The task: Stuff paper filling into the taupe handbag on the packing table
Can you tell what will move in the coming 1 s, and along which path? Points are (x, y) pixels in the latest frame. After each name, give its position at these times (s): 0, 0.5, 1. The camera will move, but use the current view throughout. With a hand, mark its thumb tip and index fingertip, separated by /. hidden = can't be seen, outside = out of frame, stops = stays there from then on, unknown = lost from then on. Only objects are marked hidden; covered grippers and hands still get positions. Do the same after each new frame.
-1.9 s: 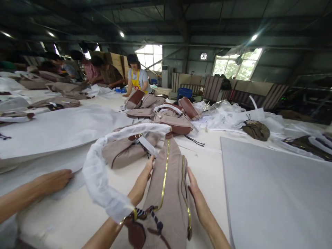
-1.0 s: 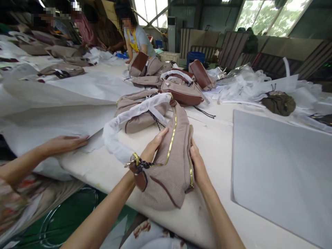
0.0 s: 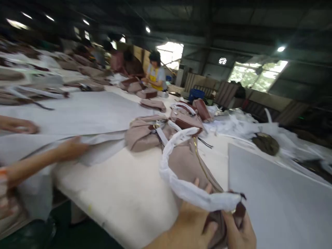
small taupe handbag with gold zipper and white-wrapped handle: (196, 176) (209, 179) (210, 180)
left hand: (216, 235)/(219, 201) (213, 170)/(214, 163) (197, 145)/(193, 147)
right hand: (222, 209)/(227, 196) (253, 193)/(242, 190) (247, 210)/(241, 199)

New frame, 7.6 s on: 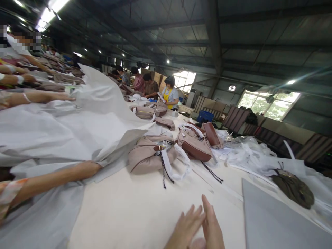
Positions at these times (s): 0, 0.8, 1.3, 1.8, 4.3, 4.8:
taupe handbag with front pocket, brown leather base and white-wrapped handle: (194, 145) (191, 143) (193, 170) (198, 245) outside outside
left hand: (201, 236)/(200, 209) (166, 199)/(170, 193) (165, 197)/(169, 193) (176, 186)/(174, 185) unknown
right hand: (206, 208)/(203, 198) (191, 153)/(193, 148) unknown

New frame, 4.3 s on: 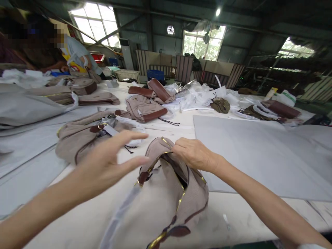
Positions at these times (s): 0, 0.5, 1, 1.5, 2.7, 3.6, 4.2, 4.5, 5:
taupe handbag with front pocket, brown leather base and white-wrapped handle: (175, 183) (169, 167) (175, 171) (164, 164) (158, 160) (155, 162) (148, 165) (147, 168) (155, 160)
right hand: (174, 153)/(177, 157) (185, 171)/(178, 173) (194, 174)/(190, 172) (181, 155)/(183, 148) (174, 167)/(174, 154) (174, 173)/(166, 176) (150, 160)/(148, 158) (134, 188)/(135, 190) unknown

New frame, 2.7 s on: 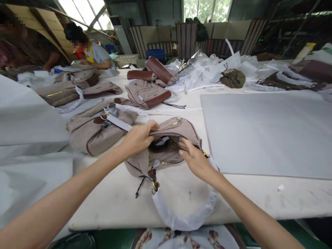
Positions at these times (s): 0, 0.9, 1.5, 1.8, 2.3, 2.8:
taupe handbag with front pocket, brown leather base and white-wrapped handle: (163, 145) (161, 148) (155, 150) (154, 154) (160, 146) (167, 136)
left hand: (152, 136)/(157, 130) (153, 130)/(154, 126) (145, 152)/(145, 137) (134, 148)/(141, 136) unknown
right hand: (181, 151)/(179, 138) (181, 157)/(174, 160) (154, 146)/(154, 144) (143, 173)/(145, 174) unknown

